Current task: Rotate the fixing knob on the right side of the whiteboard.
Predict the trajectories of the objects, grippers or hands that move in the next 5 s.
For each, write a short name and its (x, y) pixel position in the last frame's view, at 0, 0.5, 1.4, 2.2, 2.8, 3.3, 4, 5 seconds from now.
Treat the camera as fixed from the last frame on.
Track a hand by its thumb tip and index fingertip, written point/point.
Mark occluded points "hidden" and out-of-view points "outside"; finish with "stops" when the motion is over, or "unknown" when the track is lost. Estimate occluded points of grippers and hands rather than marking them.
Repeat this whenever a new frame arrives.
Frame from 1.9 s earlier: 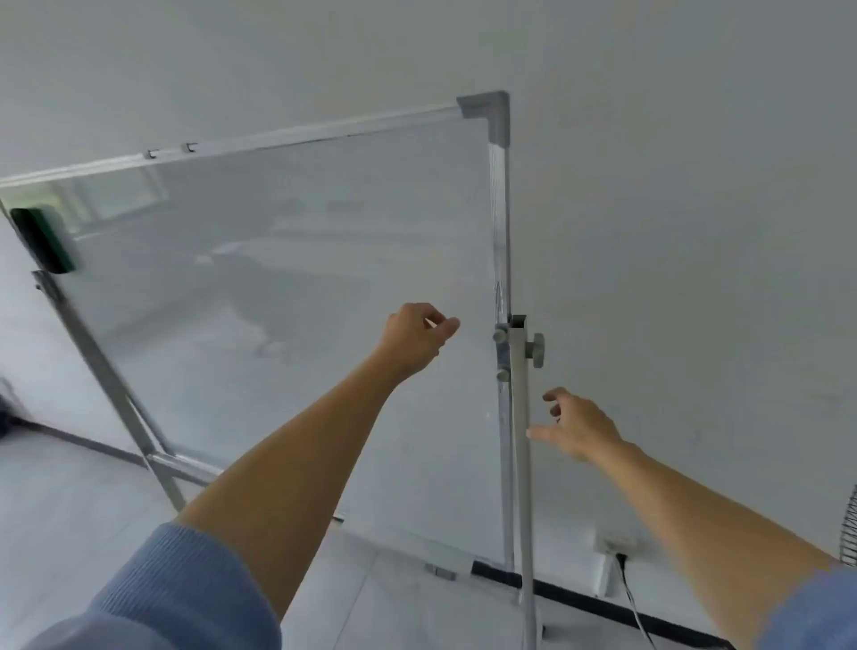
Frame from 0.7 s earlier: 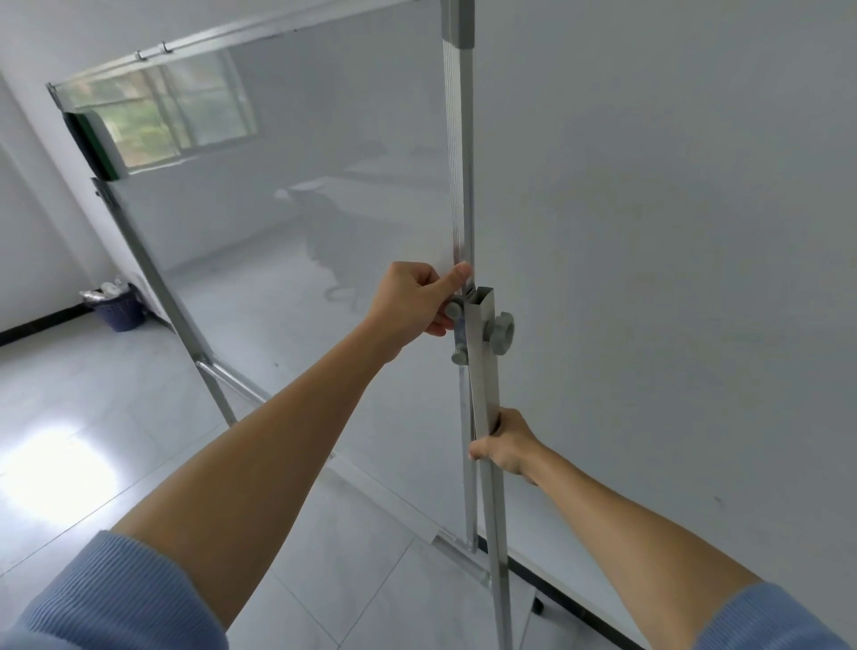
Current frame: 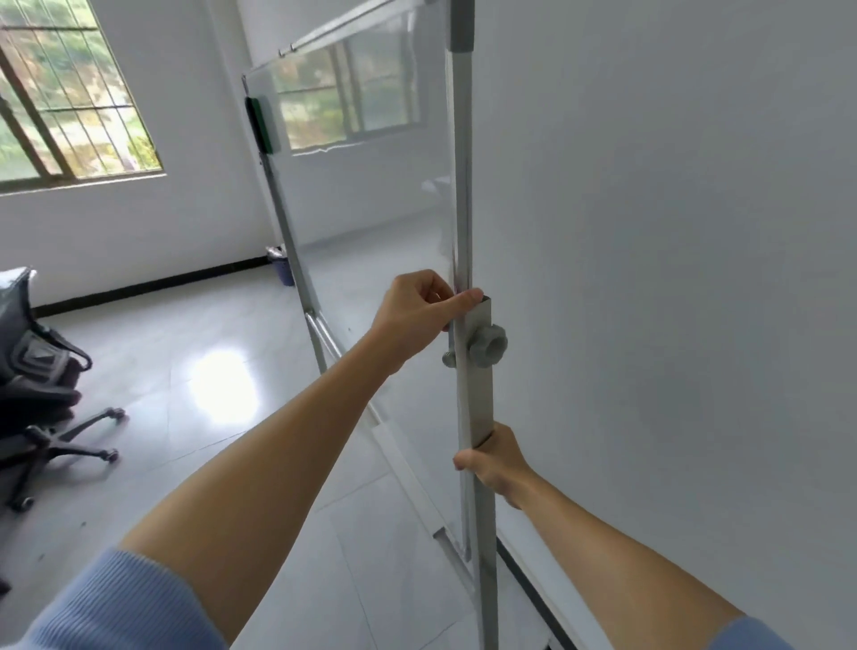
whiteboard on wheeled stand: (364, 235) (322, 204) (253, 176) (213, 161) (193, 153) (188, 153) (184, 147) (214, 155)
left hand: (481, 290)/(452, 309) (387, 250)/(370, 247) (292, 203)/(275, 180) (230, 177)/(221, 162) (201, 164)/(196, 151) (192, 154)/(187, 144) (185, 146)/(180, 137) (217, 141)/(216, 146)
right hand: (456, 467)/(460, 449) (381, 381)/(387, 367) (302, 293)/(309, 292) (244, 248)/(250, 249) (215, 223)/(218, 223) (204, 207)/(208, 204) (196, 194)/(199, 192) (224, 188)/(237, 190)

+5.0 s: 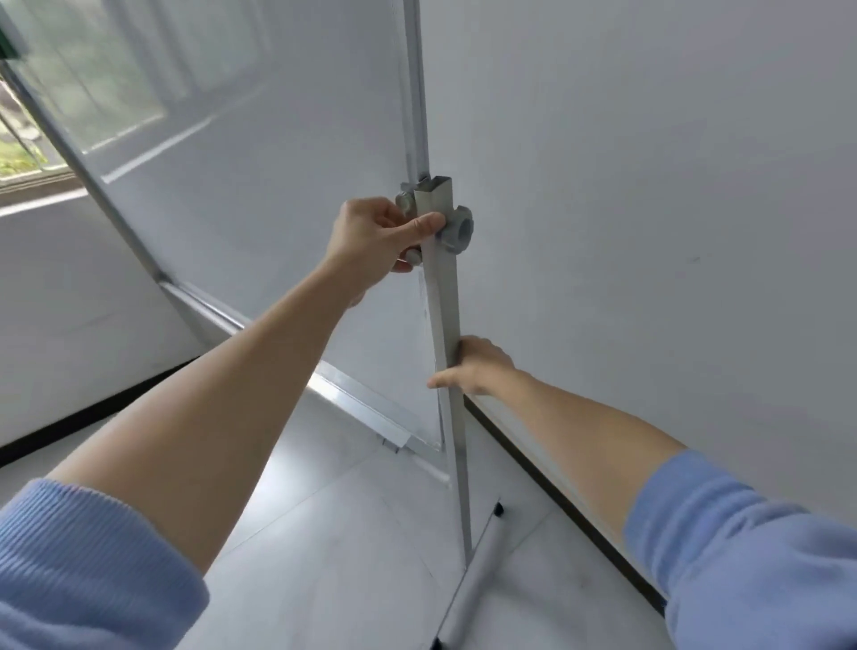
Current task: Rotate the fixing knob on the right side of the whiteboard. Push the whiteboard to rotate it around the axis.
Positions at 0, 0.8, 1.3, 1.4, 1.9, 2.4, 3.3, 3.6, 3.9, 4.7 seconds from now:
whiteboard on wheeled stand: (268, 174) (287, 140) (278, 144) (291, 162) (291, 162) (291, 162) (297, 164) (299, 174) (299, 182) (126, 216)
left hand: (441, 217)/(411, 231) (504, 129)/(472, 143) (450, 180)/(435, 195) (403, 204)/(392, 221) (35, 315)/(36, 335) outside outside/(33, 94) outside/(40, 106) outside outside
right hand: (421, 381)/(443, 359) (475, 281)/(486, 269) (465, 295)/(491, 310) (465, 312)/(492, 332) (222, 339)/(247, 340) (107, 255)/(132, 251) (126, 216)/(151, 219) (118, 216)/(147, 218) (83, 227)/(116, 228) outside

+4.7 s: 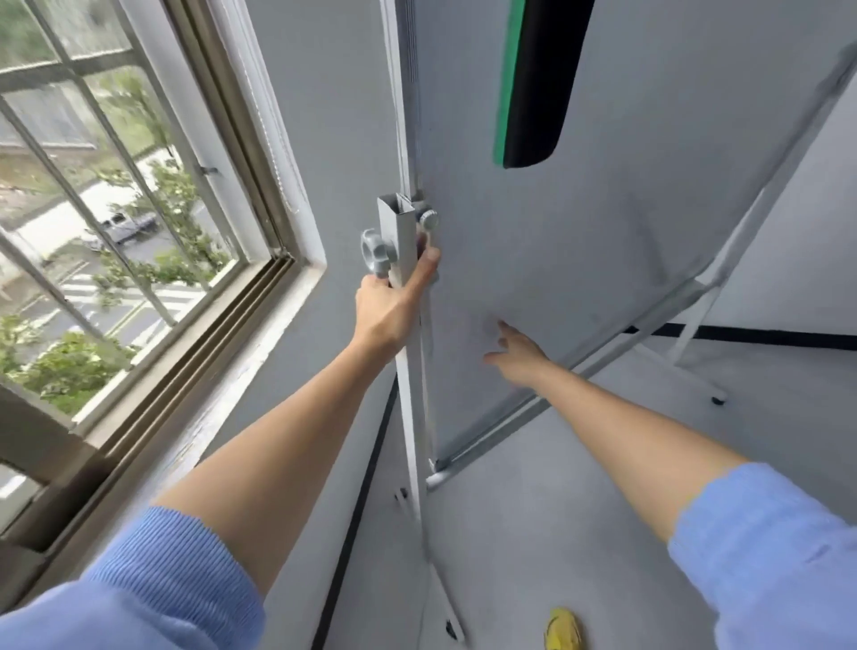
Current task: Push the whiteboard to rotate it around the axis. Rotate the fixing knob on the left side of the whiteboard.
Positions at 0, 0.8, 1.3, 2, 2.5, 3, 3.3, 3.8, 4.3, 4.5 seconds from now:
whiteboard on wheeled stand: (603, 201) (546, 290) (529, 387) outside hidden hidden hidden hidden hidden hidden
left hand: (441, 250)/(442, 259) outside unknown
right hand: (484, 357)/(501, 321) outside/(449, 623) outside unknown

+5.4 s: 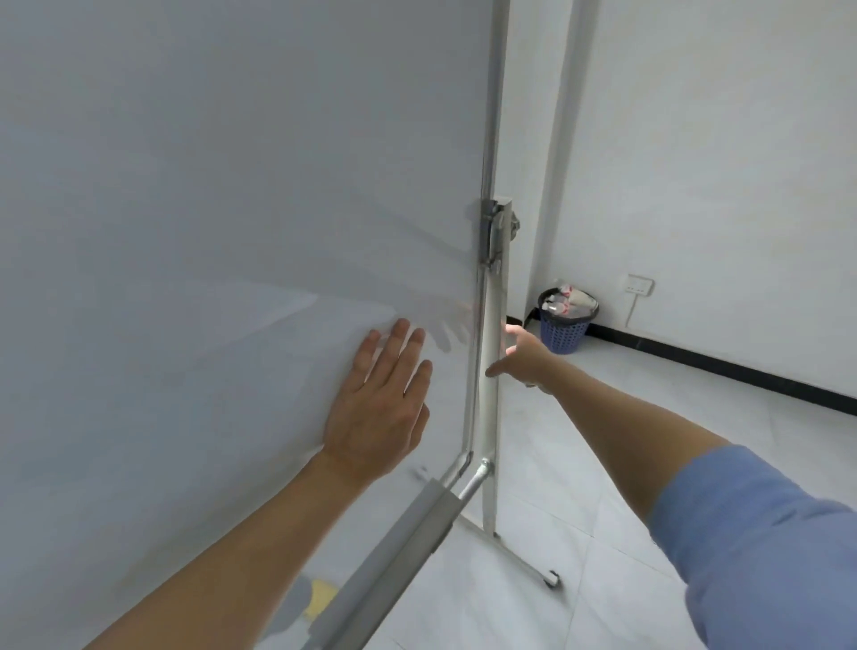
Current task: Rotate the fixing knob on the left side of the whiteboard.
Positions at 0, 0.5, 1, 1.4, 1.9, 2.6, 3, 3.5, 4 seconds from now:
whiteboard on wheeled stand: (241, 268) (125, 304) outside outside outside outside outside hidden hidden
left hand: (410, 390)/(414, 362) (326, 335)/(331, 306) (232, 362)/(227, 324) (217, 360)/(207, 326) (242, 374)/(225, 346) outside unknown
right hand: (486, 372)/(505, 329) (419, 325)/(414, 315) (344, 319)/(336, 315) (323, 317)/(315, 315) (342, 316)/(341, 311) (159, 592)/(170, 576) outside unknown

